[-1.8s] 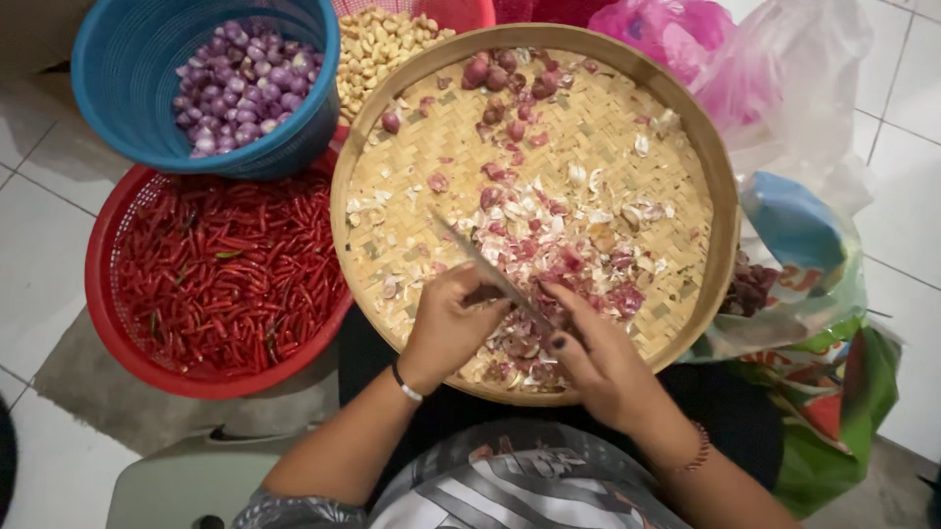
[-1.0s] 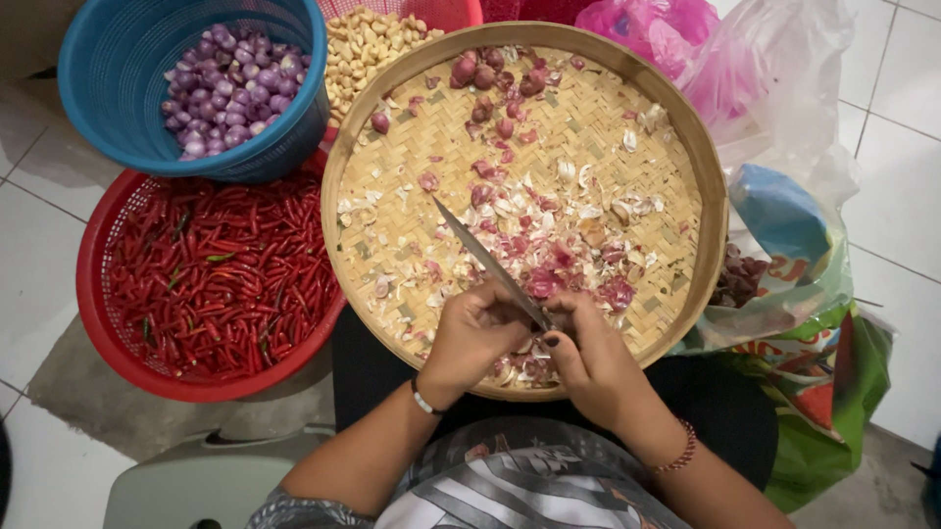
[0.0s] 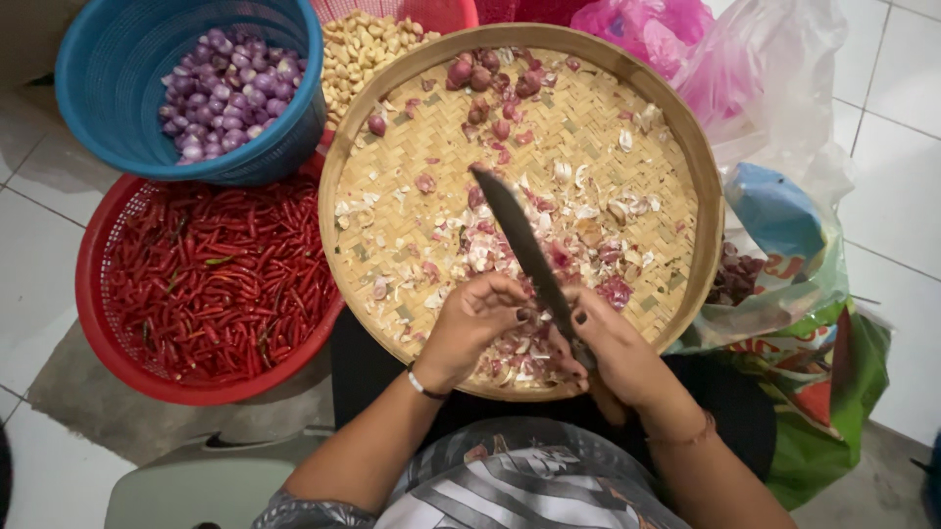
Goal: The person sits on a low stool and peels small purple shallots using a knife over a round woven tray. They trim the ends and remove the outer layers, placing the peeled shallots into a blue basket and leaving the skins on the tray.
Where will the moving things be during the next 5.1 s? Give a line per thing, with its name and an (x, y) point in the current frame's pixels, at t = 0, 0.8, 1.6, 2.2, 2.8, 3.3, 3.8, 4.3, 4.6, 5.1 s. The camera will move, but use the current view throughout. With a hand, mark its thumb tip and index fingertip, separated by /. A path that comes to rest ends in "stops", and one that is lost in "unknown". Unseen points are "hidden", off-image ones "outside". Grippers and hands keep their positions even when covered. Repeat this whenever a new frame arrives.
large kitchen knife: (541, 279) (591, 279) (484, 280) (488, 308) (493, 316) (498, 311) (512, 295) (537, 310) (504, 308) (495, 321)
small purple shallot: (476, 195) (474, 178) hidden hidden (519, 352) (535, 349) (538, 349) (526, 342) stops
left hand: (524, 315)/(524, 301) (469, 199)/(474, 184) (515, 291)/(520, 264) (515, 325)/(519, 295) (520, 343)/(527, 326) (527, 352)/(535, 320) (526, 347)/(535, 320) (515, 337)/(520, 307) (516, 337)/(519, 312) (516, 338)/(518, 303)
right hand: (575, 314)/(547, 304) (608, 320)/(581, 301) (541, 325)/(547, 267) (548, 362)/(550, 308) (554, 373)/(561, 327) (557, 368)/(553, 340) (562, 354)/(554, 338) (580, 355)/(571, 313) (560, 363)/(546, 329) (561, 373)/(556, 316)

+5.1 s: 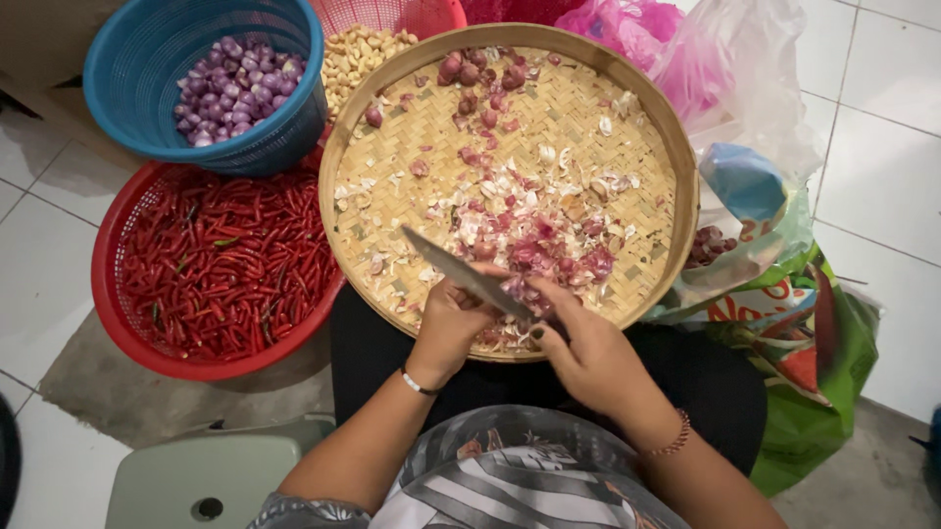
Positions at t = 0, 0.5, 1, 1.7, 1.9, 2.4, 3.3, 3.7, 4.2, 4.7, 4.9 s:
large kitchen knife: (482, 287) (478, 281) (496, 274) (507, 259) (519, 259) (488, 285) (536, 283) (533, 283) (552, 268) (546, 256) (535, 260)
small purple shallot: (504, 298) (503, 296) (502, 294) (509, 291) (512, 292) (508, 286) (509, 293) (509, 295) (527, 286) (522, 274) (513, 275)
left hand: (503, 308)/(504, 275) (504, 305)/(502, 287) (504, 300)/(500, 279) (504, 299)/(500, 279) (503, 298)/(506, 281) (499, 297)/(505, 273) (499, 301)/(511, 271) (497, 287)/(505, 278) (432, 236)/(438, 224) (484, 263)/(495, 234) (511, 282)/(522, 265)
right hand: (543, 331)/(537, 281) (535, 330)/(524, 291) (542, 323)/(531, 285) (546, 308)/(527, 283) (555, 302)/(543, 272) (544, 329)/(537, 281) (562, 307)/(535, 290) (560, 310)/(535, 289) (576, 296)/(554, 280) (570, 291)/(545, 271) (560, 299)/(539, 272)

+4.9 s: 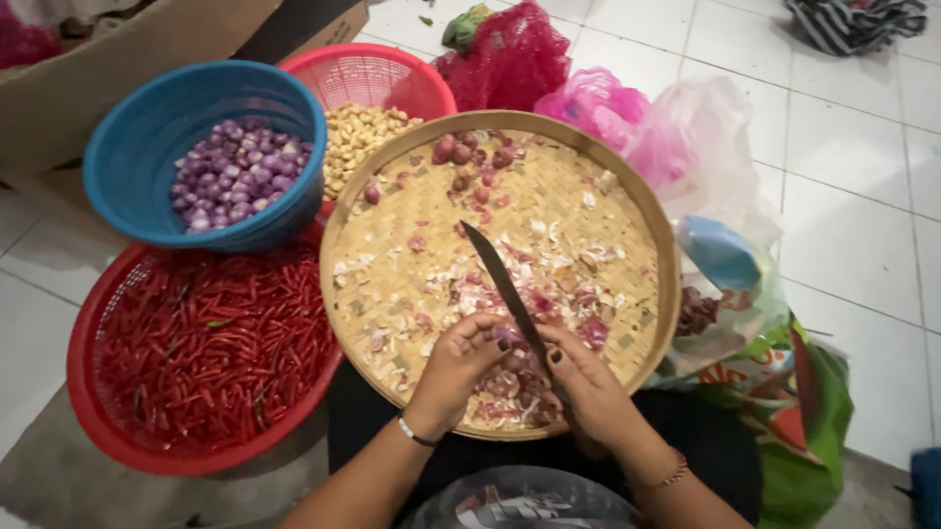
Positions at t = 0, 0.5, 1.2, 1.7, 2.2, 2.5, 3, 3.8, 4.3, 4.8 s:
large kitchen knife: (523, 320) (497, 327) (534, 326) (514, 327) (533, 326) (516, 327) (550, 310) (480, 343) (502, 331) (523, 325)
right hand: (550, 358)/(528, 332) (542, 373)/(532, 339) (562, 363)/(538, 338) (551, 370)/(534, 342) (559, 359)/(532, 343) (550, 367)/(527, 346) (573, 348)/(555, 326) (534, 384)/(532, 338) (542, 376)/(527, 343) (555, 367)/(529, 342)

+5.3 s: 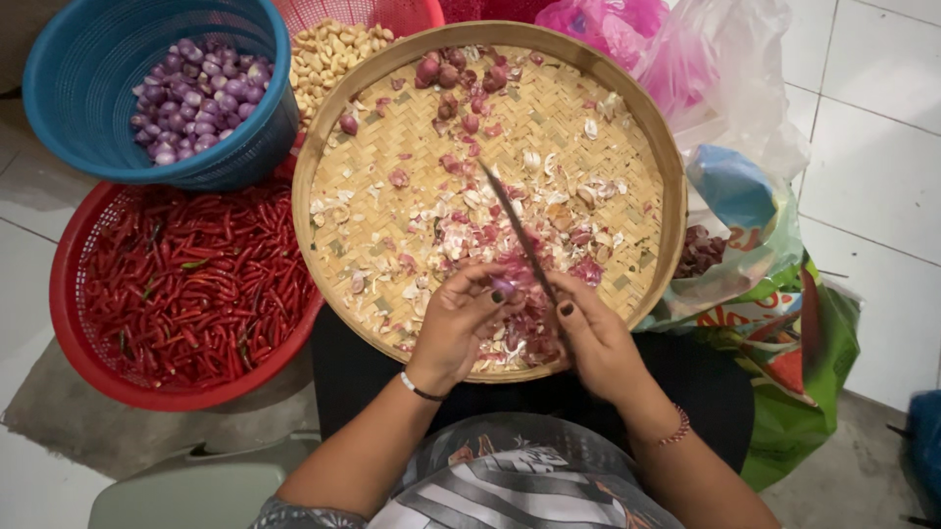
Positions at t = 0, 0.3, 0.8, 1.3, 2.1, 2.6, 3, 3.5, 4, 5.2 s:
large kitchen knife: (537, 267) (563, 251) (484, 286) (533, 261) (482, 287) (514, 275) (544, 272) (554, 251) (524, 254) (508, 237)
small purple shallot: (503, 287) (491, 280) (499, 291) (506, 297) (507, 295) (508, 294) (511, 289) (497, 291) (415, 279) hidden
small purple shallot: (347, 123) (347, 123) (347, 123) (347, 123) (347, 123) (347, 123) (347, 123) (347, 123) (347, 123) (366, 117)
left hand: (497, 294)/(502, 273) (486, 289)/(490, 265) (498, 301)/(491, 283) (498, 298)/(499, 285) (506, 307)/(507, 290) (509, 309)/(513, 278) (502, 303)/(506, 277) (486, 300)/(495, 275) (404, 284)/(415, 263) (356, 126)/(356, 127)
right hand: (563, 310)/(544, 282) (586, 297)/(569, 269) (531, 331)/(534, 287) (562, 304)/(546, 279) (538, 334)/(535, 292) (553, 320)/(527, 298) (566, 310)/(548, 275) (580, 305)/(565, 271) (557, 303)/(550, 253) (547, 293)/(535, 260)

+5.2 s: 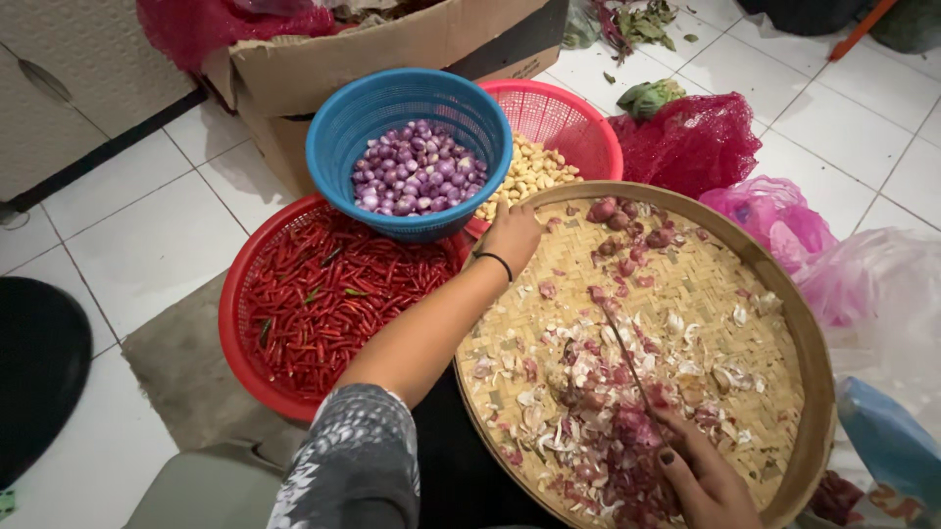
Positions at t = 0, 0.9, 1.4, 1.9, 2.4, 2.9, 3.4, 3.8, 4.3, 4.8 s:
large kitchen knife: (638, 382) (637, 487) (658, 512) (675, 493) (679, 499) (677, 500) (678, 513) (696, 515) outside outside
round woven bamboo tray: (641, 367) (651, 367) (641, 401) (614, 412) (610, 393) (618, 382) (628, 393) (645, 406) (646, 412) (659, 392)
small purple shallot: (535, 223) (470, 370) (486, 399) (485, 388) (487, 378) (491, 388) (500, 390) (502, 387) (511, 402) (521, 432)
left hand: (526, 229)/(524, 229) (475, 373)/(476, 357) (486, 408)/(490, 394) (484, 400)/(484, 392) (489, 384)/(489, 377) (496, 392)/(495, 383) (504, 392)/(506, 381) (505, 393)/(510, 380) (510, 407)/(517, 397) (525, 433)/(525, 425)
right hand: (665, 456)/(658, 415) outside/(669, 515) outside outside outside outside outside outside outside outside

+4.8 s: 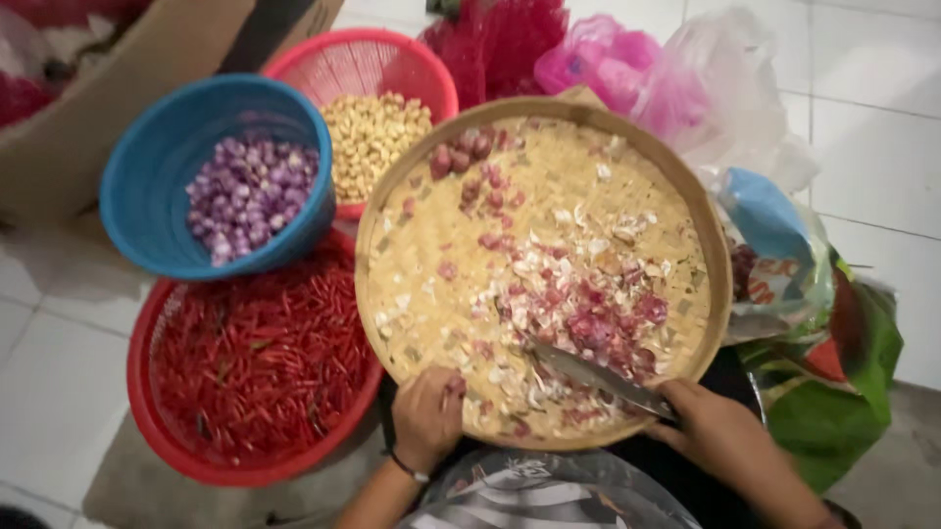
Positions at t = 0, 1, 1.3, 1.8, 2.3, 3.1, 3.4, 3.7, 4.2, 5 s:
large kitchen knife: (610, 382) (477, 348) (476, 346) (465, 343) (489, 315) (532, 270) (482, 355) (480, 344) (477, 321) (516, 301)
round woven bamboo tray: (543, 273) (521, 254) stops
small purple shallot: (454, 386) hidden hidden hidden (514, 354) (510, 361) (511, 361) (512, 361) (513, 361) (509, 352)
left hand: (457, 386)/(452, 380) (504, 358)/(506, 328) (506, 358)/(509, 335) (508, 368)/(511, 354) (506, 355)/(513, 341) (509, 371)/(514, 341) (504, 364)/(509, 338) (505, 364)/(512, 344) (512, 367)/(518, 356) (507, 365)/(512, 341)
right hand: (649, 430)/(654, 394) (535, 377)/(529, 327) (536, 379)/(530, 331) (524, 373)/(522, 339) (534, 348)/(526, 353) (566, 317)/(558, 318) (540, 378)/(528, 333) (531, 377)/(523, 337) (527, 362)/(531, 345) (562, 341)/(548, 345)

